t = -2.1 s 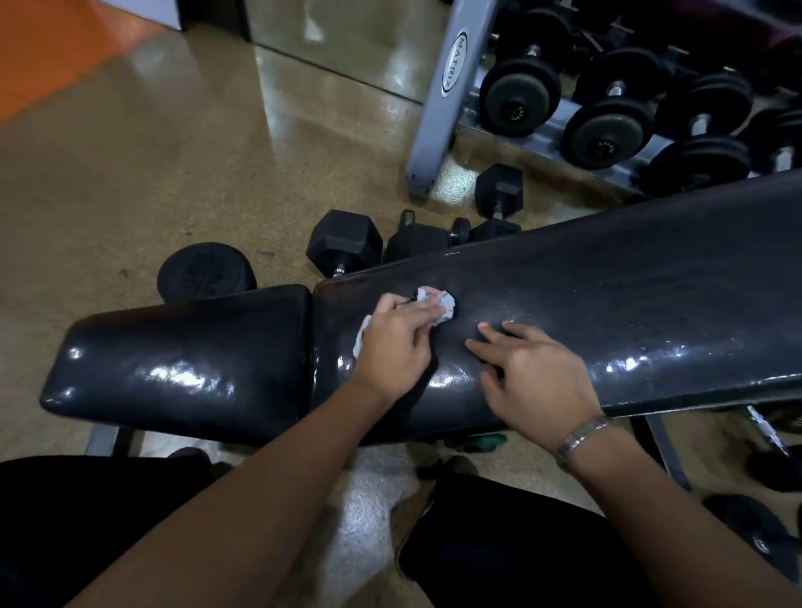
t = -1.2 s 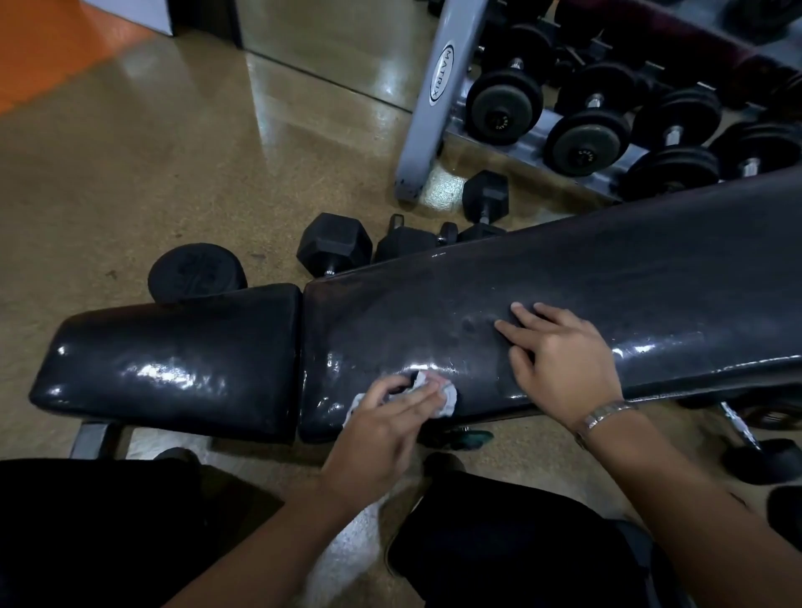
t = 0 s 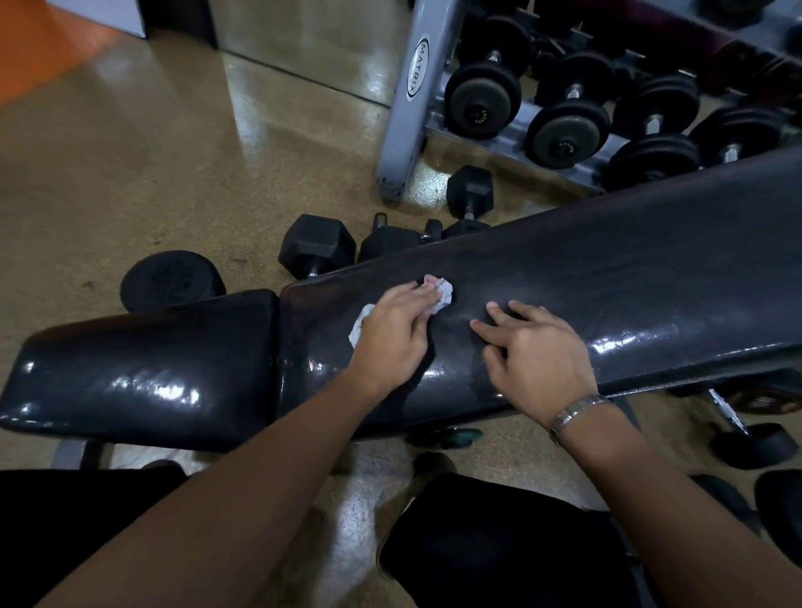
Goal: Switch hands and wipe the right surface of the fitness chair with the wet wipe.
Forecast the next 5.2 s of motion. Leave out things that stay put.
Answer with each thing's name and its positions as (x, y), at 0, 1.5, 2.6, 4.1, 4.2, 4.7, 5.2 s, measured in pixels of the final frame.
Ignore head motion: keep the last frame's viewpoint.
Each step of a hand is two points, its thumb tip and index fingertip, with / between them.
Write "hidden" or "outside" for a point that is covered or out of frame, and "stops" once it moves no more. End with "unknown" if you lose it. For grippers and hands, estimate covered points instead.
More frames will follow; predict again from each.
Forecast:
white wet wipe with red marks: (435, 293) (455, 434) (452, 240) (476, 374) (478, 382) (467, 365) (466, 232)
left hand: (422, 311)/(438, 292) (426, 446)/(458, 435) (441, 248)/(452, 238) (449, 400)/(482, 374) (446, 408)/(483, 383) (427, 377)/(467, 361) (444, 241)/(467, 228)
right hand: (493, 349)/(482, 330) (491, 348)/(478, 326) (495, 346)/(481, 331) (506, 342)/(487, 314) (507, 342)/(487, 315) (520, 323)/(494, 304) (552, 327)/(528, 302)

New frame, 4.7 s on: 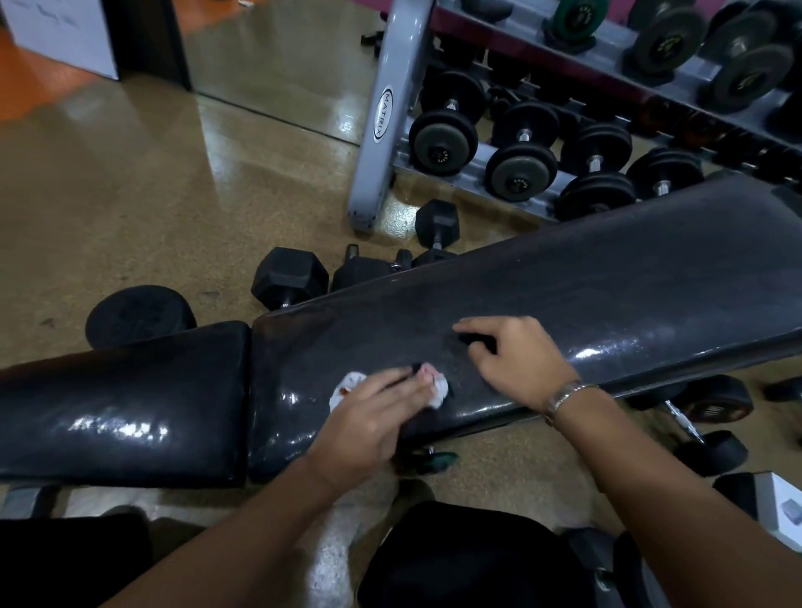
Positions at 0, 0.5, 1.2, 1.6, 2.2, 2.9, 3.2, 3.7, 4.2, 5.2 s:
white wet wipe with red marks: (431, 385) (428, 262) (443, 328) (457, 374) (465, 414) (445, 269) (451, 246) (460, 277) (478, 329) (497, 422)
left hand: (395, 398)/(431, 382) (408, 270)/(429, 258) (428, 346)/(445, 331) (435, 396)/(461, 375) (435, 441)/(468, 419) (421, 287)/(440, 266) (434, 256)/(449, 242) (445, 290)/(460, 281) (459, 352)/(480, 334) (465, 443)/(500, 425)
right hand: (477, 343)/(454, 327) (506, 346)/(485, 324) (497, 341)/(481, 321) (495, 341)/(480, 319) (497, 342)/(481, 320) (499, 349)/(484, 327) (502, 350)/(485, 329) (499, 347)/(482, 324) (508, 330)/(488, 317) (547, 345)/(539, 315)

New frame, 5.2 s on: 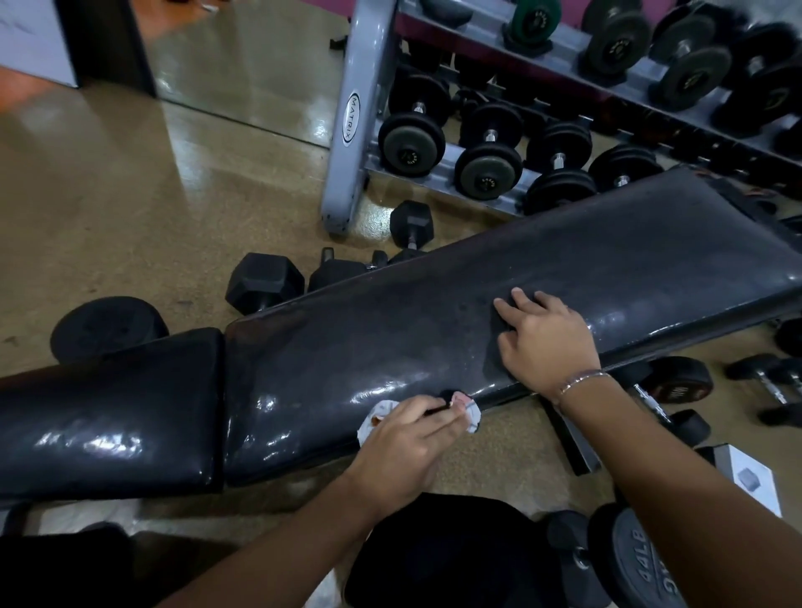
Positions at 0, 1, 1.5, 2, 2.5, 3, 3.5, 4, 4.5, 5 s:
white wet wipe with red marks: (464, 410) (447, 262) (459, 312) (478, 367) (485, 377) (470, 238) (470, 258) (488, 319) (508, 378) (527, 354)
left hand: (434, 432)/(466, 412) (432, 273)/(446, 267) (443, 330)/(461, 322) (458, 385)/(485, 368) (458, 387)/(492, 378) (454, 247)/(468, 240) (456, 267)/(468, 260) (472, 342)/(490, 325) (486, 404)/(512, 380) (496, 375)/(532, 351)
right hand: (507, 334)/(501, 306) (507, 333)/(502, 311) (503, 333)/(499, 307) (501, 332)/(497, 301) (517, 323)/(504, 308) (530, 323)/(522, 311) (530, 323)/(521, 311) (529, 329)/(519, 309) (532, 330)/(515, 306) (554, 320)/(521, 305)

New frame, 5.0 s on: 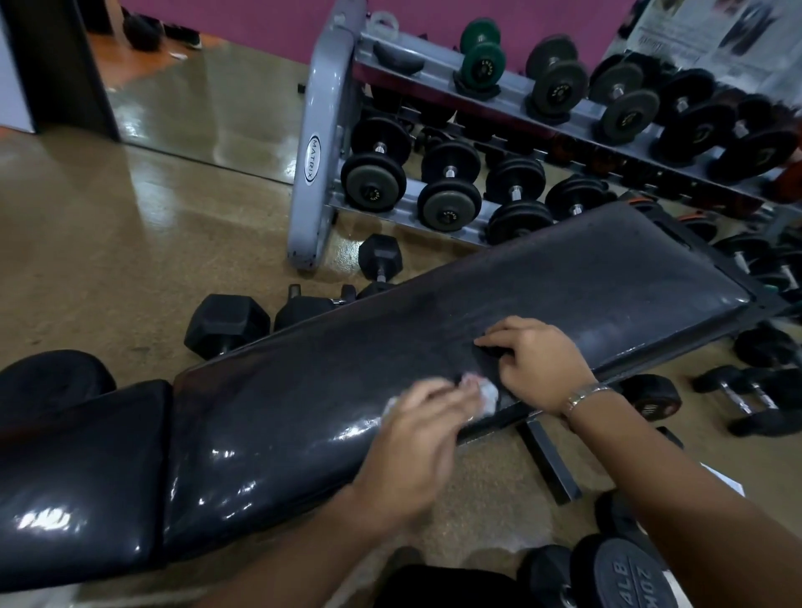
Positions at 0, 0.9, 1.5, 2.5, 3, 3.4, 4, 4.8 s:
white wet wipe with red marks: (479, 394) (447, 277) (470, 340) (473, 348) (474, 257) (478, 273) (506, 335) (531, 355)
left hand: (450, 417)/(483, 391) (435, 285)/(447, 279) (453, 366)/(472, 345) (446, 372)/(473, 341) (457, 259)/(472, 248) (463, 284)/(481, 276) (486, 365)/(511, 339) (498, 373)/(535, 355)
right hand: (506, 356)/(476, 341) (522, 342)/(505, 325) (528, 348)/(502, 323) (533, 352)/(523, 328) (533, 345)/(520, 324) (539, 343)/(522, 325) (562, 350)/(533, 326) (566, 337)/(539, 317)

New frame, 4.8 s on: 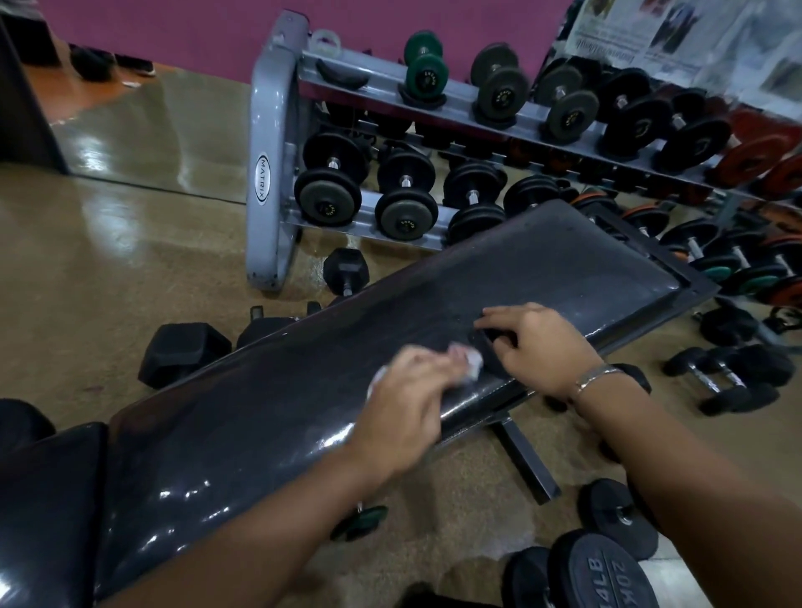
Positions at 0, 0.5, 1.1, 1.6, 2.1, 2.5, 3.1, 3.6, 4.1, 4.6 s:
white wet wipe with red marks: (465, 361) (435, 244) (447, 265) (475, 320) (491, 370) (499, 338) (464, 238) (497, 284) (523, 341) (531, 380)
left hand: (435, 383)/(468, 361) (419, 249)/(430, 239) (427, 281)/(449, 268) (457, 348)/(479, 329) (469, 408)/(498, 376) (468, 357)/(501, 339) (452, 238)/(460, 233) (475, 301)/(490, 289) (498, 368)/(519, 353) (495, 397)/(527, 381)
right hand: (501, 340)/(476, 321) (521, 333)/(507, 313) (518, 336)/(505, 315) (516, 338)/(500, 310) (517, 337)/(501, 310) (545, 313)/(527, 298) (557, 313)/(543, 298) (558, 316)/(541, 300) (557, 315)/(540, 290) (555, 321)/(543, 300)

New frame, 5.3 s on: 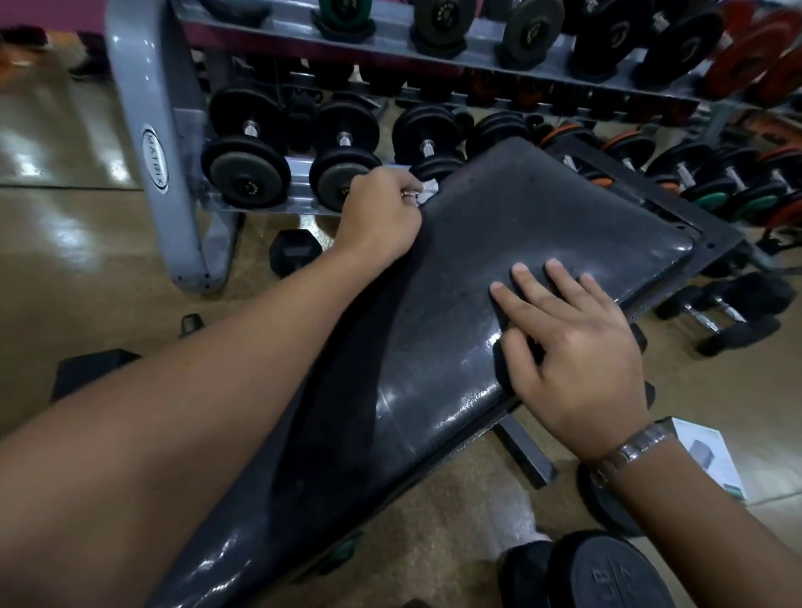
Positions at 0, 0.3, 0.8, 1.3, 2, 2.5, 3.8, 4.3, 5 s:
white wet wipe with red marks: (424, 192) (447, 214) (492, 294) (521, 353) (436, 174) (449, 180) (575, 352) (470, 172) (491, 171)
left hand: (406, 195)/(420, 186) (426, 232)/(450, 215) (460, 331)/(488, 314) (480, 404)/(515, 367) (410, 188)/(428, 170) (426, 191)/(449, 176) (545, 390)/(564, 379) (452, 191)/(465, 192) (480, 186)/(499, 187)
right hand: (517, 322)/(501, 285) (517, 321)/(501, 286) (565, 313)/(528, 276) (559, 309)/(516, 283) (575, 288)/(553, 279) (577, 288)/(548, 280) (609, 272)/(560, 254) (605, 274)/(573, 266) (600, 278)/(567, 270)

